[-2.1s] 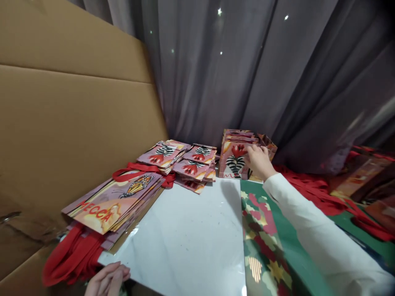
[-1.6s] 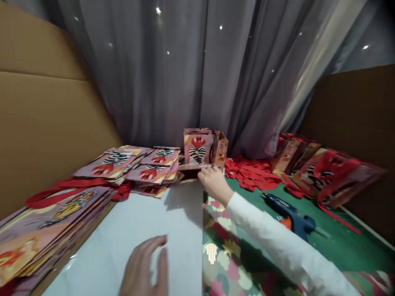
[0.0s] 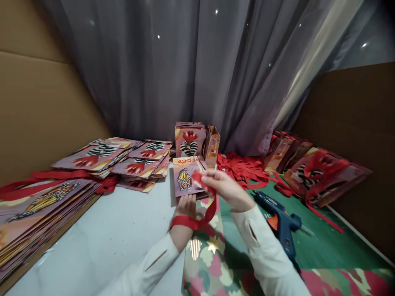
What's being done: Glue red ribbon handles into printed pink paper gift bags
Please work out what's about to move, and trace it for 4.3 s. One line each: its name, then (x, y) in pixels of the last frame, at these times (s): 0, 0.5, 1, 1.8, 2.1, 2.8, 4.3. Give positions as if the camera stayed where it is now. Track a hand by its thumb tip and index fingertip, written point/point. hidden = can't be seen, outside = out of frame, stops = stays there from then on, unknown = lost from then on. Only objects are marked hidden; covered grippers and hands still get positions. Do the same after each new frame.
red ribbon handle: (206, 218) (197, 210) (210, 213) (192, 206) (189, 208) hidden (198, 204)
left hand: (197, 210)/(197, 199) (198, 201)/(194, 196) (192, 204)/(193, 200) (190, 196)/(187, 195) (188, 194)/(187, 197) (187, 195)/(190, 194) (189, 199)/(195, 192)
right hand: (197, 180)/(201, 183) (195, 203)/(202, 208) (205, 193)/(209, 199) (190, 205)/(192, 211) (189, 203)/(190, 208) unknown

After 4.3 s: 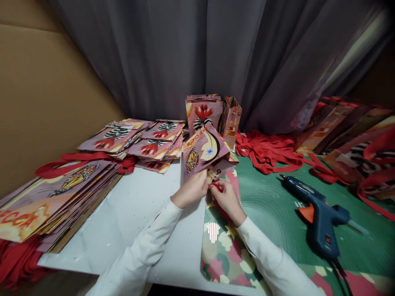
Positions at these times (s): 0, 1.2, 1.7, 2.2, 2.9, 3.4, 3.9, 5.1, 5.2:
red ribbon handle: (215, 187) (216, 188) (217, 189) (215, 192) (219, 193) (242, 207) (278, 229) (229, 209) (228, 209)
left hand: (205, 182)/(212, 174) (206, 180)/(213, 168) (207, 180)/(213, 169) (209, 181)/(211, 183) (207, 176)/(209, 176) (207, 176)/(210, 175) (211, 180)/(216, 182) (215, 183)/(210, 184) (216, 183)/(210, 184)
right hand: (211, 186)/(211, 191) (208, 184)/(210, 190) (210, 187)/(212, 192) (210, 187)/(210, 195) (218, 204)/(217, 214) unknown

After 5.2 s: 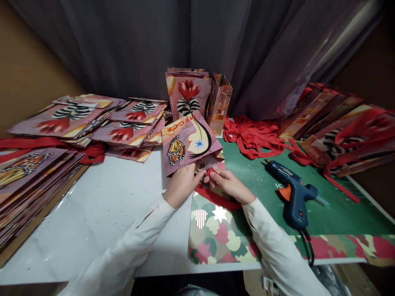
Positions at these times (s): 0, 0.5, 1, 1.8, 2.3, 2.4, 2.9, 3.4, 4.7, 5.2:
pink printed paper gift bag: (189, 144) (189, 144) (189, 144) (192, 144) (196, 147) (197, 146) (194, 150) (198, 149) stops
red ribbon handle: (217, 200) (217, 200) (218, 201) (219, 203) (220, 209) (221, 210) (217, 217) (217, 217) (201, 202) (208, 207)
left hand: (202, 170)/(196, 172) (203, 170)/(197, 171) (203, 171)/(198, 168) (204, 170)/(201, 167) (206, 172)/(204, 171) (206, 174)/(203, 171) (196, 176)/(199, 160) (197, 192)/(207, 185) (183, 196)/(203, 182) (185, 197)/(205, 182)
right hand: (207, 171)/(205, 182) (211, 167)/(208, 178) (212, 168)/(209, 175) (212, 166)/(210, 174) (214, 164)/(213, 180) (215, 162)/(214, 179) (216, 166)/(219, 151) (225, 161)/(215, 153) (207, 201)/(202, 192) (216, 213)/(216, 199)

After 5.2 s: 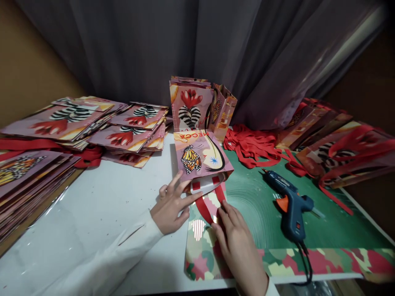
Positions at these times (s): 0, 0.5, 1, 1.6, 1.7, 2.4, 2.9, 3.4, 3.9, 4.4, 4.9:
red ribbon handle: (207, 218) (216, 225) (211, 236) (208, 235) (208, 235) (213, 238) stops
blue hot glue gun: (290, 196) (290, 196) (290, 196) (290, 196) (290, 196) (290, 196) (290, 196) (290, 194) (346, 208) (244, 195) (221, 186)
left hand: (183, 207)/(204, 191) (183, 204)/(202, 189) (183, 204)/(203, 188) (182, 205)/(203, 188) (182, 205)/(203, 188) (182, 207)/(198, 191) (180, 206)/(198, 190) (178, 206)/(197, 192) (178, 206)/(199, 190) (175, 209)/(198, 194) (173, 208)/(196, 194)
right hand: (215, 224)/(215, 209) (233, 220)/(233, 203) (228, 218)/(223, 209) (210, 240)/(208, 238) (213, 239)/(209, 243) (202, 197)/(192, 186) (202, 200)/(194, 186) (283, 210)/(293, 217) (317, 236)/(306, 229) (254, 214)/(253, 205) (234, 203)/(230, 198)

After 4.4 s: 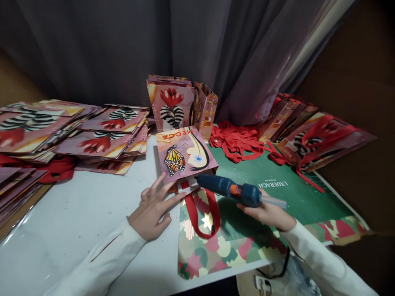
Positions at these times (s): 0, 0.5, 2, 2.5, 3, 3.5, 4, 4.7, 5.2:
blue hot glue gun: (231, 189) (210, 181) (207, 181) (212, 179) (203, 181) (208, 177) (202, 177) (202, 177) (208, 174)
left hand: (164, 212)/(186, 194) (162, 212)/(184, 194) (156, 215)/(183, 196) (155, 217)/(184, 195) (155, 216)/(184, 195) stops
right hand: (241, 205)/(240, 197) (222, 198)/(219, 193) (219, 197)/(216, 193) (221, 194)/(216, 191) (212, 197)/(208, 192) (216, 193)/(212, 189) (211, 195)/(206, 187) (212, 194)/(207, 189) (218, 192)/(212, 185)

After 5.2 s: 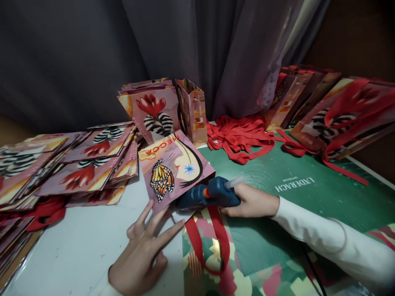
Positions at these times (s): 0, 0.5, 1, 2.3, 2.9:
blue hot glue gun: (207, 193) (213, 194) (215, 194) (223, 191) (223, 192)
left hand: (152, 250)/(184, 221) (155, 253)/(185, 221) (158, 257)/(186, 221) (161, 255)/(186, 221) (162, 257)/(186, 223)
right hand: (224, 213)/(216, 204) (226, 213)/(219, 204) (226, 213)/(224, 205) (230, 211)/(234, 206) (229, 214)/(233, 207)

